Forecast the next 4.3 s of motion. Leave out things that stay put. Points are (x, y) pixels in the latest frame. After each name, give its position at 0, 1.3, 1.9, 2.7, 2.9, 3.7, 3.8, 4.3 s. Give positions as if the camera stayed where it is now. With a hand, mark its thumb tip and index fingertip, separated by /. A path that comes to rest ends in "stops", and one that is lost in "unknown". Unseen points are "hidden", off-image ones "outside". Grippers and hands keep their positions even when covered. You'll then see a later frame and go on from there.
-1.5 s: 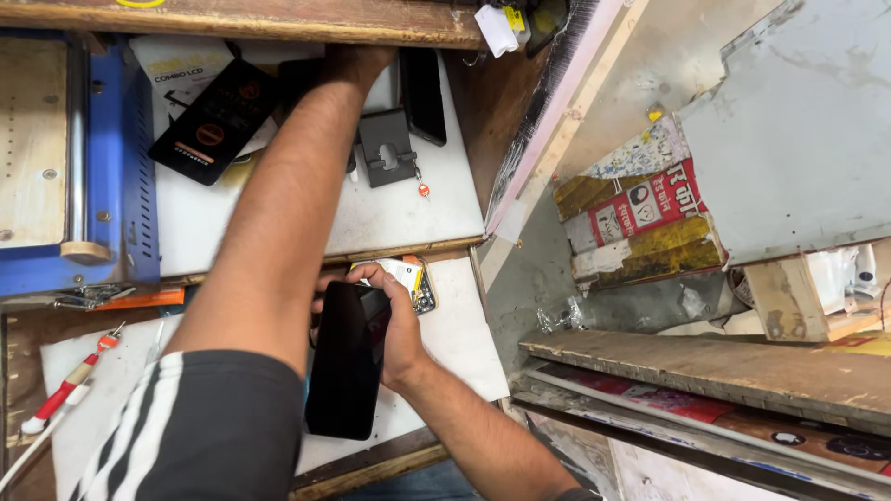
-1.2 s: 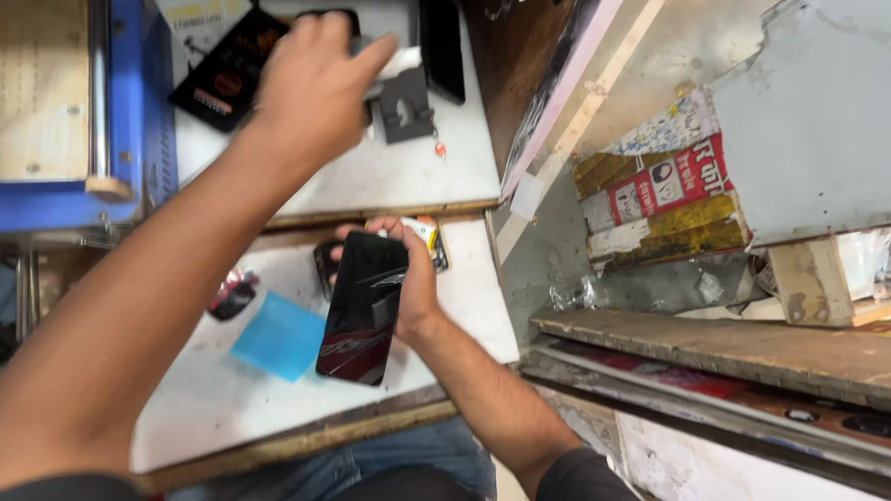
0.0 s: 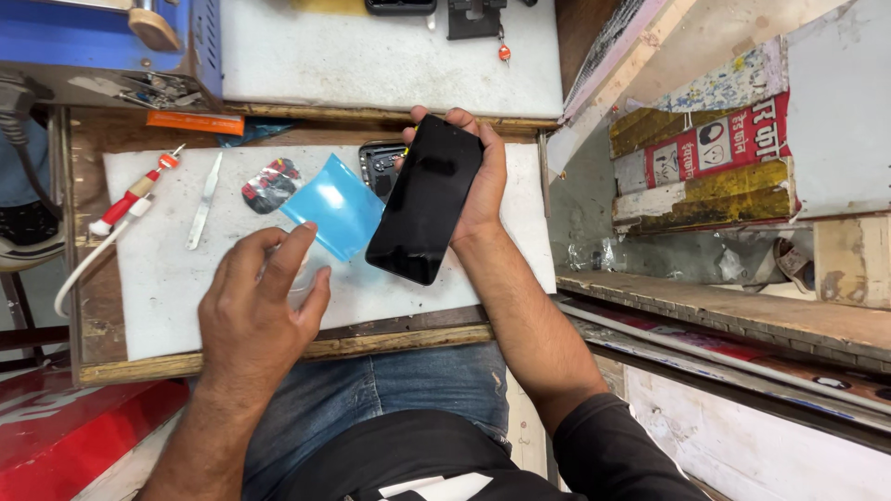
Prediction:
black phone screen: (425, 199) (415, 203) (375, 208) (370, 265) (372, 266) (370, 272) (372, 274) (365, 275)
blue plastic pry card: (334, 207) (334, 207) (334, 207) (293, 250) (304, 247) (300, 266) (297, 257) (303, 268)
clear plastic bottle: (301, 277) hidden (263, 10) hidden hidden hidden hidden hidden
right hand: (478, 119)/(449, 119) (471, 111)/(438, 109) (434, 114)/(400, 115) (424, 210)/(408, 200) (425, 217)/(408, 202) (419, 219)/(406, 215) (422, 221)/(410, 217) (414, 223)/(402, 219)

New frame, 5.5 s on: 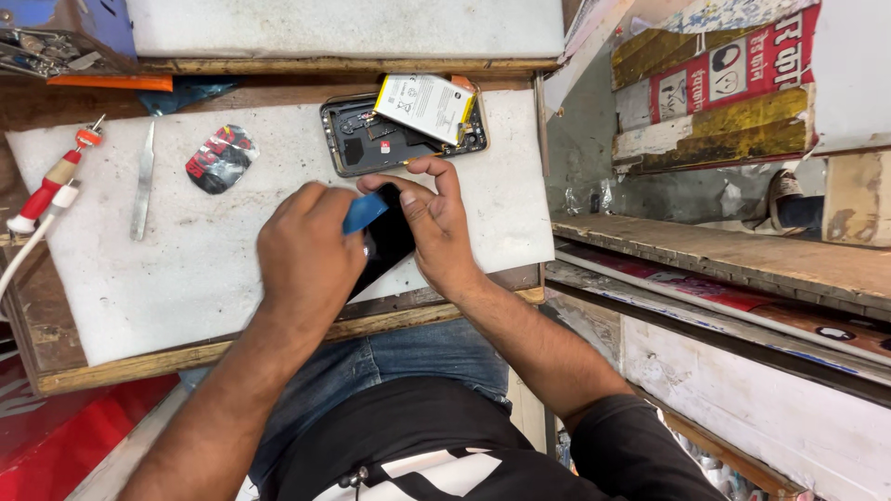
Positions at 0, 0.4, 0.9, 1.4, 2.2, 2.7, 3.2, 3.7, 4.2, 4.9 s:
black phone screen: (376, 242) (348, 250) (353, 252) (349, 248) (350, 250) (356, 250) (359, 250) (368, 251) (361, 186) (360, 184)
blue plastic pry card: (362, 213) (260, 253) (241, 245) (234, 238) (231, 281) (269, 285) (286, 280) (301, 273) (186, 247) (214, 212)
left hand: (349, 225)/(352, 201) (271, 253)/(261, 240) (261, 244)/(256, 226) (261, 248)/(234, 229) (266, 264)/(260, 253) (297, 272)/(286, 264) (298, 269)/(290, 261) (312, 256)/(307, 242) (298, 164)/(286, 147) (301, 141)/(293, 127)
right hand: (404, 192)/(407, 171) (406, 186)/(404, 171) (407, 193)/(401, 173) (399, 193)/(403, 166) (395, 219)/(390, 178) (389, 221)/(390, 187) (388, 225)/(389, 197) (386, 229)/(394, 190) (347, 163)/(354, 129) (337, 170)/(347, 128)

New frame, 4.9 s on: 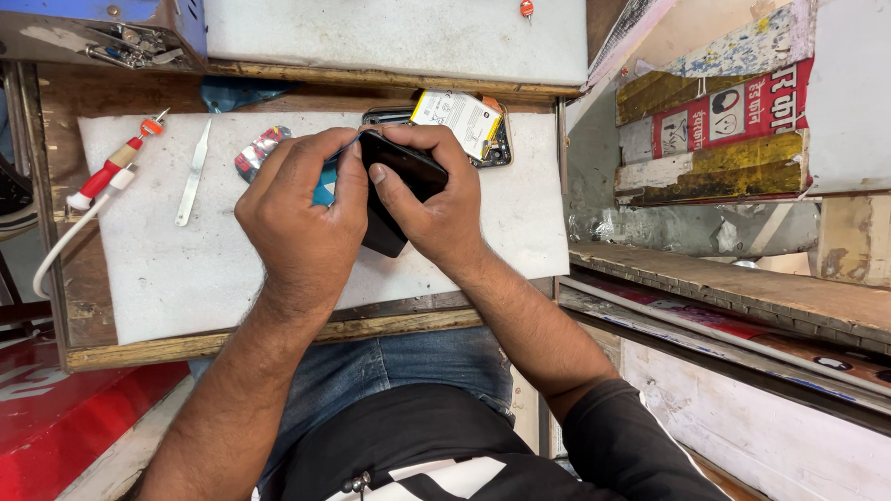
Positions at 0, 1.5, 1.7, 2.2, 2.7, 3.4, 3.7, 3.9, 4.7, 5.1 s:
black phone screen: (398, 189) (393, 196) (392, 192) (394, 201) (401, 206) (405, 220) (420, 239) (421, 243) stops
blue plastic pry card: (326, 185) (330, 202) (326, 221) (306, 236) (225, 229) (267, 246) stops
red and black patterned metal pry card: (262, 153) (262, 153) (262, 153) (262, 153) (262, 153) (279, 194) (335, 251) (332, 261) (344, 255) (345, 262)
left hand: (353, 145)/(348, 131) (356, 180)/(351, 178) (348, 203)/(342, 199) (335, 226)/(333, 220) (262, 229)/(227, 201) (294, 193)/(283, 179) (347, 252)/(340, 239) (354, 261)/(347, 250) (359, 257)/(358, 248) (363, 260)/(356, 253)
right hand: (378, 174)/(392, 137) (436, 173)/(406, 141) (443, 160)/(412, 134) (455, 167)/(426, 151) (472, 149)/(436, 142) (474, 176)/(444, 162) (492, 192)/(468, 180) stops

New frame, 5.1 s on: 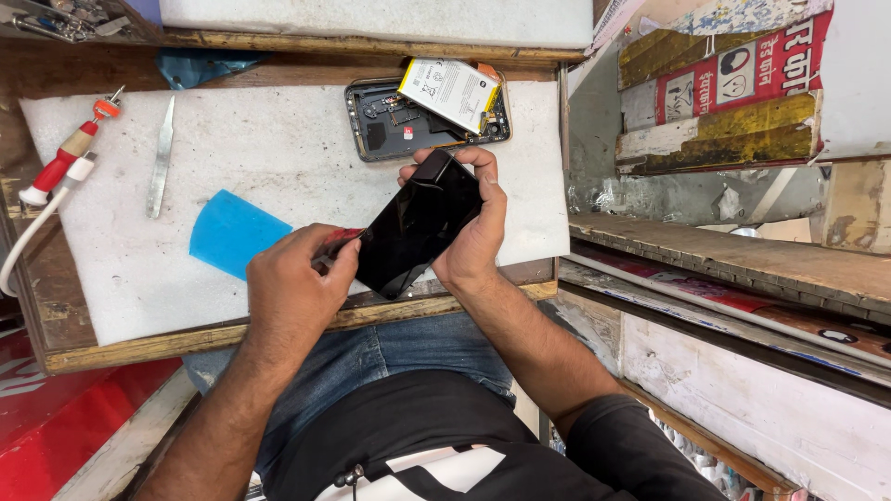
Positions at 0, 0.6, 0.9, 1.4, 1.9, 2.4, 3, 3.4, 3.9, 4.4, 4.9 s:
red and black patterned metal pry card: (334, 245) (348, 255) (345, 251) (357, 241) (374, 243) (381, 243) (373, 230) (372, 229) (334, 214) (348, 216) (354, 218)
left hand: (354, 243)/(346, 235) (362, 240)/(358, 238) (365, 235)/(360, 227) (368, 234)/(356, 226) (392, 244)/(360, 229) (375, 237)/(363, 230) (378, 238)/(363, 214) (378, 225)/(367, 208) (359, 219)/(353, 211) (367, 220)/(358, 218) (369, 215)/(363, 208)
right hand: (487, 171)/(459, 156) (488, 170)/(457, 162) (485, 174)/(455, 165) (483, 172)/(452, 164) (481, 172)/(450, 164) (478, 174)/(450, 165) (473, 169)/(445, 160) (475, 170)/(445, 162) stops

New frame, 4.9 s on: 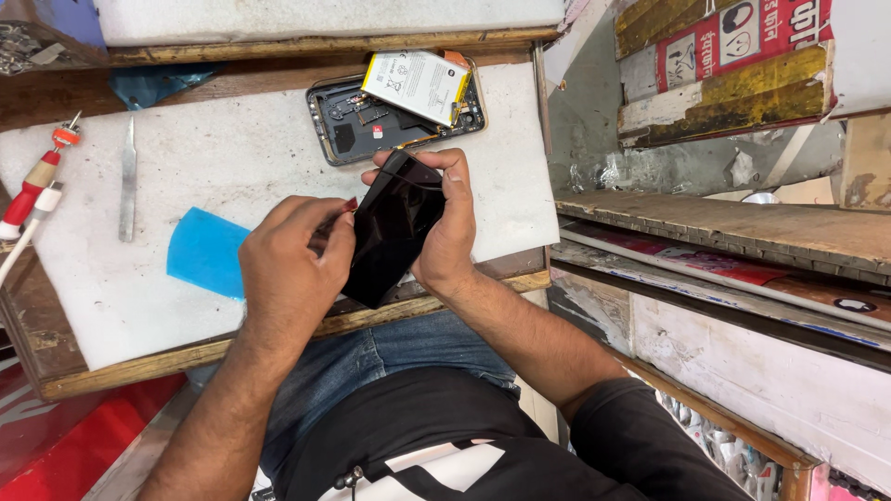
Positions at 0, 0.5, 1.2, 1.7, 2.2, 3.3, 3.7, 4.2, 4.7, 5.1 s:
red and black patterned metal pry card: (330, 223) (338, 216) (345, 231) (318, 194) (349, 208) (347, 208) (353, 204) (387, 176) (362, 196) (365, 210)
left hand: (347, 217)/(341, 210) (349, 218)/(339, 215) (359, 216)/(350, 209) (340, 200)/(339, 197) (360, 199)/(346, 189) (374, 172)/(376, 159) (375, 172)/(374, 159) (381, 178)/(382, 160) (366, 193)/(366, 179) (358, 218)/(360, 205)

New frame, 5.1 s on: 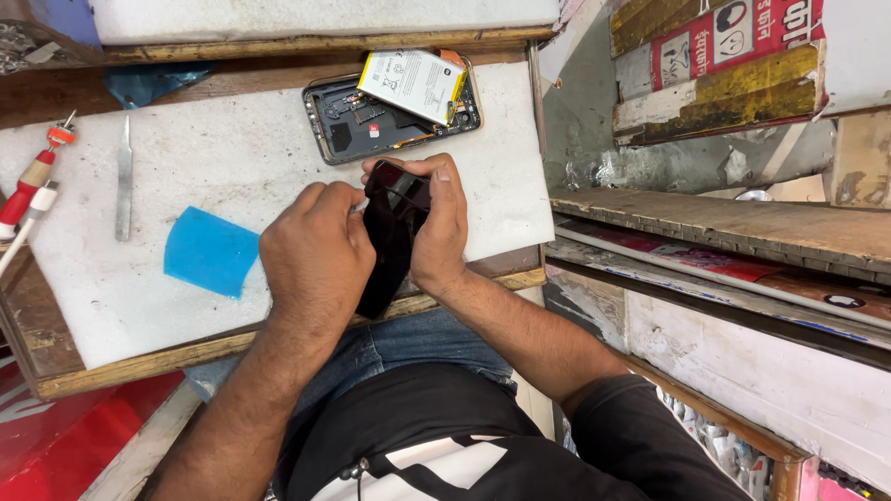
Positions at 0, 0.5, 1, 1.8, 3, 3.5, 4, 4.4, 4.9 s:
black phone screen: (390, 237) (393, 222) (375, 184) (383, 192) (393, 195) (385, 199) (380, 202) (366, 208) (356, 211)
red and black patterned metal pry card: (359, 206) (338, 209) (317, 213) (323, 223) (339, 173) (334, 152) (348, 152) (371, 162) (353, 153)
left hand: (352, 215)/(354, 202) (334, 242)/(330, 233) (318, 219)/(312, 215) (334, 199)/(327, 193) (362, 137)/(363, 132) (348, 134)/(351, 127) (335, 143)/(346, 129) (351, 139)/(359, 142) (331, 132)/(347, 132)
right hand: (444, 170)/(410, 173) (461, 138)/(426, 144) (454, 107)/(420, 107) (451, 137)/(420, 133) (454, 153)/(421, 153) (443, 166)/(410, 155) (430, 167)/(401, 156) (427, 173)/(393, 138) (418, 176)/(381, 116)

